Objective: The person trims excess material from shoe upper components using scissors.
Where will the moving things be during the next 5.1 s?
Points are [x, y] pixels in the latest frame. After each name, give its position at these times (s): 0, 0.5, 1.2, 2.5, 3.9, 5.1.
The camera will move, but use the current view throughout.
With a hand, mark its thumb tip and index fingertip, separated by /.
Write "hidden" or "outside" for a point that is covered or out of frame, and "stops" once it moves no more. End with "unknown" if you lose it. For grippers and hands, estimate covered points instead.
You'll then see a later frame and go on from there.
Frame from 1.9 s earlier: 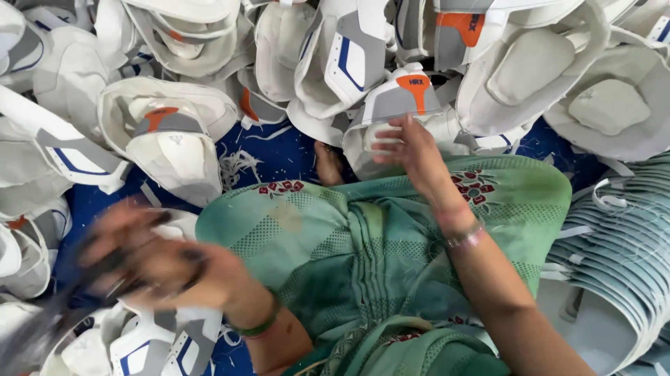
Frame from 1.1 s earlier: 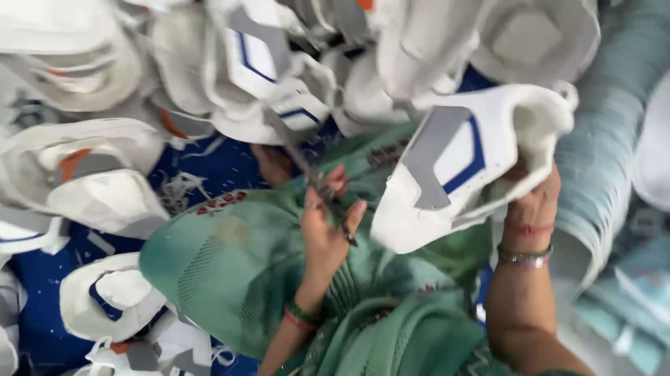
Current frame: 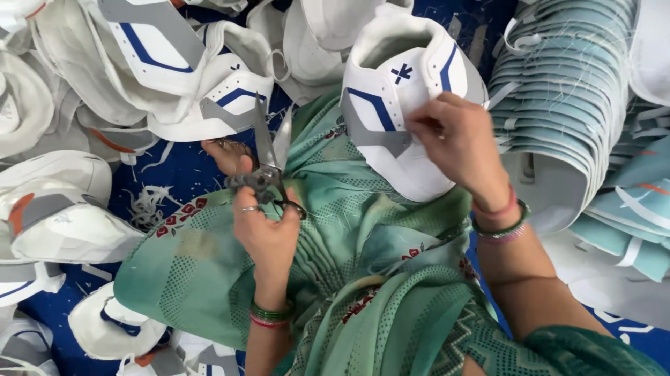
large metal scissors: [270, 167] [309, 167] [338, 162] [303, 142] [306, 129] [328, 162]
white shoe upper with grey, blue and orange panels: [410, 104] [412, 103] [411, 100] [413, 94] [430, 97] [431, 98]
left hand: [290, 189]/[260, 178] [298, 202]/[281, 177] [293, 178]/[296, 156] [298, 178]/[291, 154] [320, 174]/[301, 135] [284, 179]/[281, 161]
right hand: [411, 126]/[411, 116] [558, 82]/[579, 56] [426, 142]/[424, 140] [376, 122]/[387, 86] [392, 127]/[390, 123] [415, 102]/[414, 109]

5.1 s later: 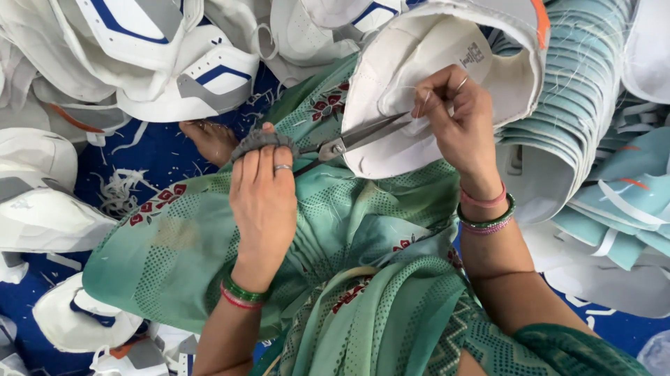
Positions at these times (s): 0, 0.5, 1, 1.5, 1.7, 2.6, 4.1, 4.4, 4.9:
large metal scissors: [330, 149] [297, 106] [254, 43] [188, 59] [161, 74] [357, 152] [306, 119] [211, 96] [104, 133]
white shoe upper with grey, blue and orange panels: [440, 86] [441, 80] [416, 58] [358, 54] [326, 55] [419, 89] [422, 82] [371, 101] [374, 75]
left hand: [284, 166]/[281, 147] [294, 147]/[277, 122] [344, 78]/[317, 67] [285, 89]/[278, 68] [255, 95]/[253, 59] [383, 182]/[369, 177] [374, 131]/[330, 116] [303, 110]/[281, 114] [208, 145]/[203, 145]
right hand: [423, 90]/[422, 97] [414, 103]/[409, 101] [549, 148]/[551, 132] [389, 172]/[387, 167] [449, 129]/[432, 122] [525, 86]/[523, 101] [526, 89]/[519, 95] [563, 81]/[649, 63] [394, 112]/[372, 84]

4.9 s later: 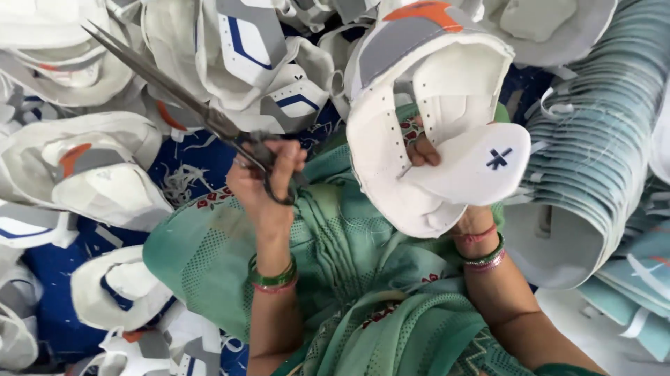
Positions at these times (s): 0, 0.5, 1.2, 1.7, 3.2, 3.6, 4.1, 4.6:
large metal scissors: [215, 120] [310, 165] [237, 125] [263, 100] [379, 239] [393, 232] [390, 226] [384, 208]
white shoe upper with grey, blue and orange panels: [431, 120] [444, 90] [348, 197] [271, 177] [405, 93] [391, 104] [408, 101] [409, 98]
left hand: [290, 147]/[283, 148] [336, 191]/[328, 186] [282, 165]/[288, 162] [345, 145]/[336, 138] [347, 290]/[352, 263] [359, 280]/[368, 244] [363, 282]/[362, 250] [364, 277]/[358, 223]
right hand: [446, 152]/[425, 128] [471, 159]/[459, 121] [428, 239]/[385, 178] [366, 204]/[352, 165] [469, 191]/[448, 170] [458, 211]/[454, 196] [434, 204]/[415, 170] [436, 187]/[429, 164]

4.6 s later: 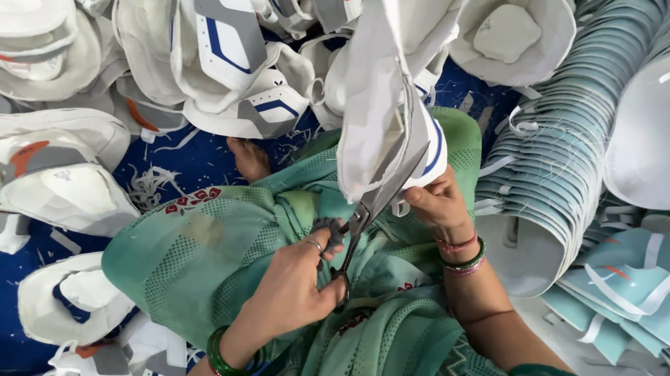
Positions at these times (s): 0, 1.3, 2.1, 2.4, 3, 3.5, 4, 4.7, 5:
large metal scissors: [361, 214] [358, 213] [352, 211] [344, 198] [326, 187] [236, 127] [294, 184] [303, 216] [301, 193]
white shoe upper with grey, blue and orange panels: [389, 110] [432, 96] [433, 97] [415, 97] [404, 94] [367, 152] [359, 119] [412, 139] [376, 133]
left hand: [339, 282]/[336, 228] [344, 278]/[338, 253] [340, 268]/[349, 240] [339, 263]/[347, 235] [341, 249]/[343, 232] [279, 184]/[278, 172] [305, 169]/[307, 172] [305, 274]/[303, 248] [352, 227]/[334, 212]
right hand: [412, 195]/[406, 173] [395, 191]/[396, 172] [387, 195]/[390, 182] [378, 202]/[379, 191] [374, 193]/[373, 181] [458, 152]/[429, 135] [411, 179]/[413, 150] [474, 120]/[457, 99] [420, 118]/[412, 95]

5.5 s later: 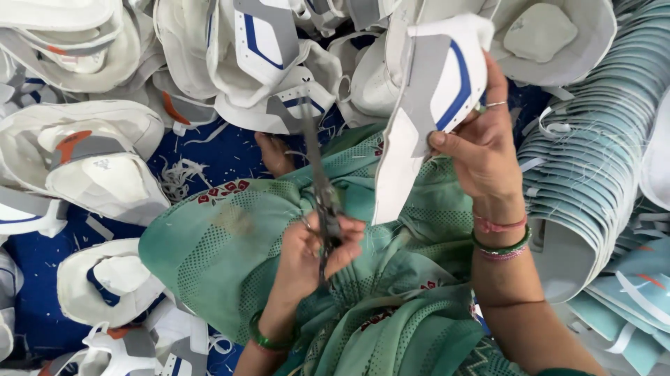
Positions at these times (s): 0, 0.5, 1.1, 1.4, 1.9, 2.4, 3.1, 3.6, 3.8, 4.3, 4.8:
large metal scissors: [323, 193] [371, 214] [341, 199] [341, 197] [321, 190] [307, 179] outside [138, 151] [184, 142] [227, 140] [453, 146]
white shoe upper with grey, blue and orange panels: [431, 110] [428, 115] [432, 106] [457, 104] [441, 110] [390, 126] outside hidden hidden hidden hidden
white shoe upper with grey, blue and orange panels: [429, 16] [429, 16] [429, 16] [429, 16] [429, 16] [429, 16] [429, 16] [429, 16] [450, 13] [539, 20] outside
left hand: [354, 247]/[346, 224] [374, 284]/[378, 266] [363, 262]/[363, 248] [337, 245]/[316, 208] [320, 229]/[311, 216] [349, 238]/[330, 204] outside [192, 156]/[175, 152] [237, 156]/[223, 149] [266, 164]/[253, 154] [429, 215]/[442, 181]
right hand: [435, 136]/[480, 52] [426, 152]/[474, 61] [406, 172]/[472, 93] [419, 152]/[522, 86] [413, 155]/[503, 96] [399, 138]/[437, 80] [414, 164]/[403, 138] [353, 148]/[352, 126] [398, 102]/[412, 78] [522, 81]/[535, 65] [642, 201]/outside

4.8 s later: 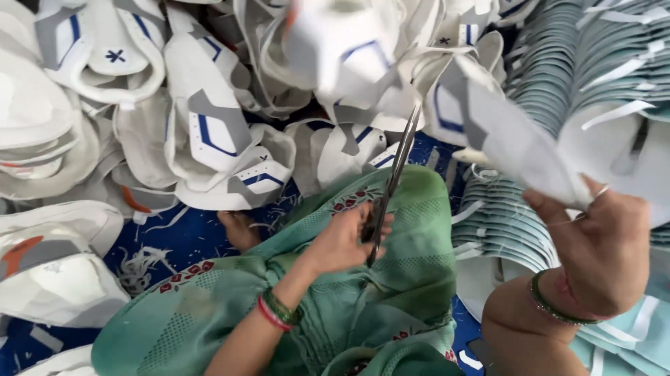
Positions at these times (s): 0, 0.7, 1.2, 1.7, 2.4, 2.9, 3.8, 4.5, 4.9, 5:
large metal scissors: [389, 188] [391, 167] [367, 219] [364, 172] [330, 191] [333, 211] [360, 233] [342, 230] [358, 228] [359, 228]
white shoe upper with grey, blue and orange panels: [502, 136] [518, 151] [528, 189] [537, 190] [405, 194] [402, 190] [403, 192] [399, 190] stops
left hand: [381, 251]/[387, 219] [398, 229]/[400, 215] [365, 274]/[369, 256] [364, 227]/[368, 212] [348, 241]/[345, 215] [326, 249]/[324, 214] [320, 245]/[326, 229] [317, 258]/[316, 232] [318, 232]/[322, 218] [318, 236]/[323, 223]
right hand: [534, 210]/[569, 207] [541, 221]/[590, 226] [599, 260]/[618, 242] [630, 255]/[632, 249] [451, 242]/[466, 219] [422, 214]/[423, 210] [500, 206]/[502, 203] [426, 205]/[429, 205] [432, 210]/[435, 213] [460, 205]/[463, 206]

